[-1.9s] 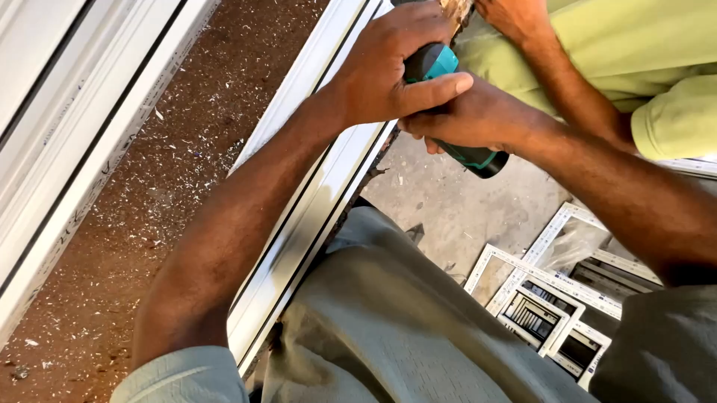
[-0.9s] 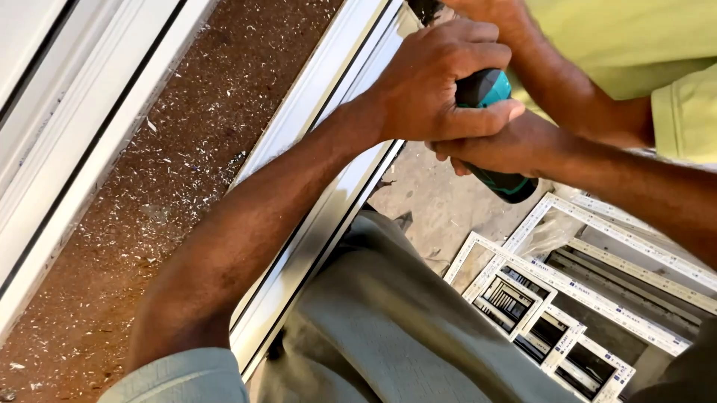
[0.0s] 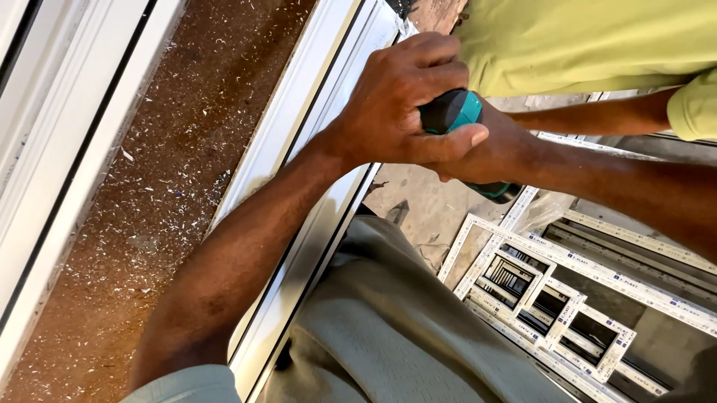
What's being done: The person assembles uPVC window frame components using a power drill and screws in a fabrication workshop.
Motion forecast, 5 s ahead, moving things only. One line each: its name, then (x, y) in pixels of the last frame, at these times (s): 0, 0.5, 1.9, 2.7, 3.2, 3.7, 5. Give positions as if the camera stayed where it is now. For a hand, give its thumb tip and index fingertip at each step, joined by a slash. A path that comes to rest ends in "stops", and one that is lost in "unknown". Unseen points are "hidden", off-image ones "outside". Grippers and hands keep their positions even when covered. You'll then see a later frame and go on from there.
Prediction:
teal cordless drill: (454, 114) (444, 114) (428, 231) (422, 250) (446, 177) (452, 161) (459, 153)
small metal screw: hidden hidden (298, 162) (330, 179) (369, 132) hidden (341, 128)
left hand: (473, 138)/(449, 94) (469, 136)/(447, 90) (281, 167)/(284, 148) (316, 171)/(324, 171) (321, 131)/(320, 180) (462, 126)/(434, 126) (484, 157)/(433, 112)
right hand: (422, 158)/(427, 141) (426, 160)/(429, 147) (393, 251)/(387, 242) (394, 265)/(386, 258) (428, 200)/(429, 195) (412, 183)/(421, 166) (448, 171)/(445, 150)

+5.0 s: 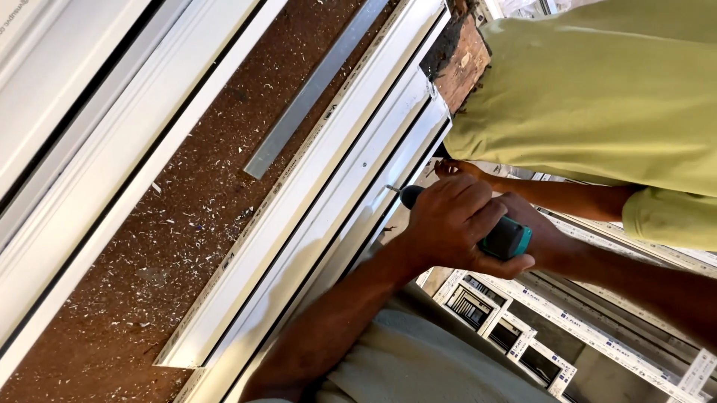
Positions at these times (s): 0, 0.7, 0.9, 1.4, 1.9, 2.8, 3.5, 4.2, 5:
teal cordless drill: (499, 235) (488, 202) (492, 188) (475, 194) (415, 258) (26, 327) (41, 368) stops
long white uPVC profile: (325, 280) (325, 280) (325, 280) (325, 280) (325, 280) (249, 300) (261, 326) (283, 355) (242, 338)
long white uPVC profile: (280, 291) (280, 291) (280, 291) (280, 291) (280, 291) (280, 291) (222, 326) (238, 358) (220, 392)
left hand: (532, 260)/(492, 213) (527, 226)/(493, 182) (535, 241)/(505, 190) (133, 242)/(141, 216) outside/(3, 274) outside/(184, 400) (206, 356)/(194, 342) (220, 361)/(209, 333) (222, 391)/(172, 372)
right hand: (482, 243)/(482, 223) (485, 216)/(484, 186) (486, 206)/(490, 178) (447, 232)/(447, 215) (389, 280)/(381, 264) (45, 295)/outside (306, 310)/(274, 333) (322, 344)/(293, 348) (279, 340)/(238, 312)

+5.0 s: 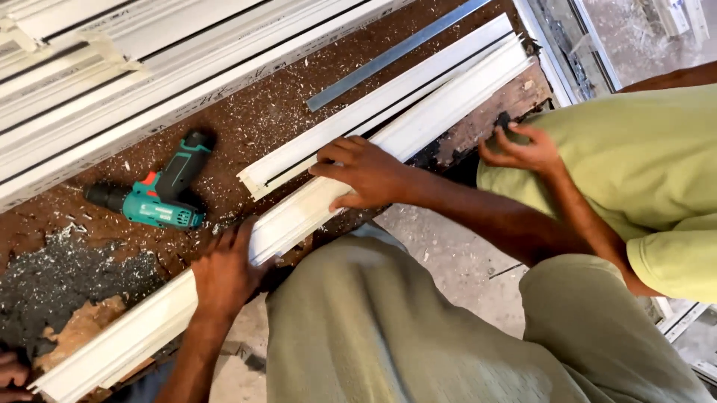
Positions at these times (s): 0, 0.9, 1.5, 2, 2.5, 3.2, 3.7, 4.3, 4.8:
short white uPVC profile: (375, 103) (375, 103) (375, 103) (375, 103) (375, 103) (406, 111) (378, 163) (376, 167) (358, 194)
long white uPVC profile: (303, 215) (333, 199) (417, 177) (455, 165) (516, 149) (645, 209) (645, 209) hidden hidden
long white uPVC profile: (294, 201) (323, 185) (415, 195) (454, 184) (512, 163) (650, 224) (650, 224) hidden hidden
galvanized steel reinforcement strip: (398, 52) (398, 52) (398, 52) (398, 52) (398, 52) (398, 52) (433, 43) (453, 30) (358, 148)
left hand: (271, 261)/(252, 216) (292, 256)/(272, 204) (365, 244)/(374, 176) (327, 254)/(340, 186) (435, 174)/(462, 140) (341, 165)/(336, 126) (306, 225)/(303, 204) (353, 222)/(337, 211) (351, 290)/(306, 238)
right hand: (332, 207)/(315, 173) (383, 194)/(394, 177) (450, 162)/(441, 160) (493, 155)/(482, 145) (445, 256)/(486, 217) (402, 154)/(400, 132) (431, 60)/(425, 29) (445, 54)/(425, 34) (381, 190)/(357, 180)

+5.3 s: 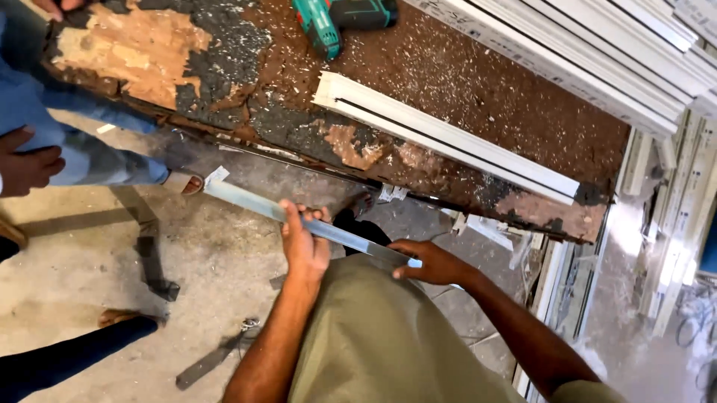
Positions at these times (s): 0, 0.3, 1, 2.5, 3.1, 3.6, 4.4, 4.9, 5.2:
short white uPVC profile: (446, 139) (446, 139) (446, 139) (446, 139) (445, 141) (466, 141) (440, 137) (443, 128) (444, 128)
galvanized steel reinforcement strip: (314, 226) (356, 245) (364, 243) hidden hidden hidden hidden hidden hidden
left hand: (284, 204)/(300, 213) (307, 234)/(308, 229) (353, 331)/(350, 327) (280, 187)/(278, 181) (290, 112)/(285, 104) unknown
right hand: (394, 275)/(385, 251) (420, 296)/(427, 286) (386, 279)/(384, 265) (435, 212)/(443, 196) (473, 172)/(485, 135) (578, 171)/(591, 168) (556, 161)/(558, 158) (556, 157)/(558, 148) (558, 156)/(562, 147)

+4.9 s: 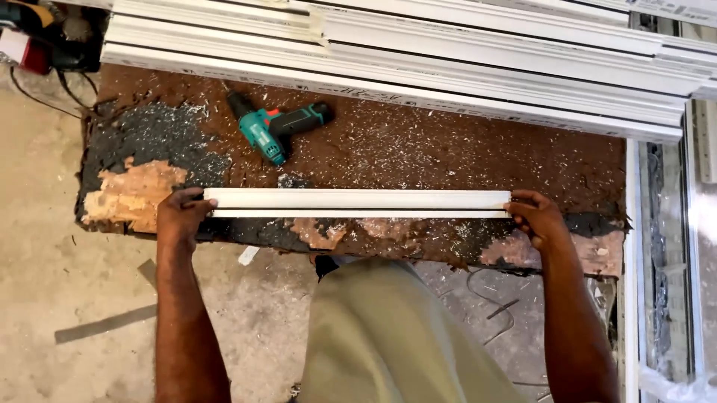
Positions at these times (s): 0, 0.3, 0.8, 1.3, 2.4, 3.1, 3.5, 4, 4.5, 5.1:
teal cordless drill: (267, 129) (267, 129) (267, 129) (279, 136) (373, 255) (345, 277) (303, 252) (282, 240) (279, 236) (292, 238)
short white uPVC profile: (358, 203) (357, 203) (348, 232) stops
small metal screw: hidden hidden hidden hidden (284, 199) (280, 239) (287, 226) (289, 224) (288, 221) (305, 220)
left hand: (213, 204)/(201, 192) (215, 204)/(199, 189) (197, 189)/(183, 181) (235, 108)/(243, 108) (269, 196)/(279, 192) (272, 239)/(287, 234) (321, 290)/(309, 252) (298, 268)/(285, 255) (291, 258)/(285, 244) (293, 248)/(292, 249)
right hand: (508, 208)/(514, 195) (508, 208)/(517, 194) (503, 193)/(515, 172) (304, 146)/(286, 109) (353, 274)/(349, 262) (343, 289)/(341, 276) (341, 285)/(341, 265) (327, 291)/(326, 259) (317, 290)/(320, 252) (344, 273)/(344, 259)

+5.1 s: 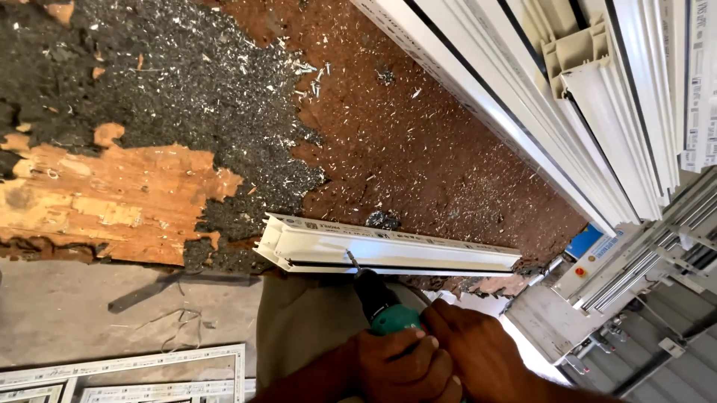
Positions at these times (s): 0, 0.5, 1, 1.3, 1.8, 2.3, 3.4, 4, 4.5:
teal cordless drill: (394, 319) (395, 316) (429, 360) (439, 335) (473, 362) outside (515, 367) (484, 345) (546, 325)
small metal screw: hidden hidden hidden hidden hidden (520, 322) (439, 280) (397, 300) (484, 287)
left hand: (447, 365)/(453, 371) (439, 367)/(449, 373) outside/(458, 358) (262, 157)/(276, 130) (322, 155)/(336, 143) (521, 313)/(519, 304) (598, 394)/(631, 365) (625, 351)/(628, 339) (618, 337)/(624, 333)
right hand: (438, 350)/(433, 328) (437, 354)/(435, 332) (435, 359)/(430, 330) (432, 368)/(428, 344) (461, 380)/(466, 357) outside (488, 350)/(485, 342) (456, 342)/(449, 335) (534, 369)/(527, 356)

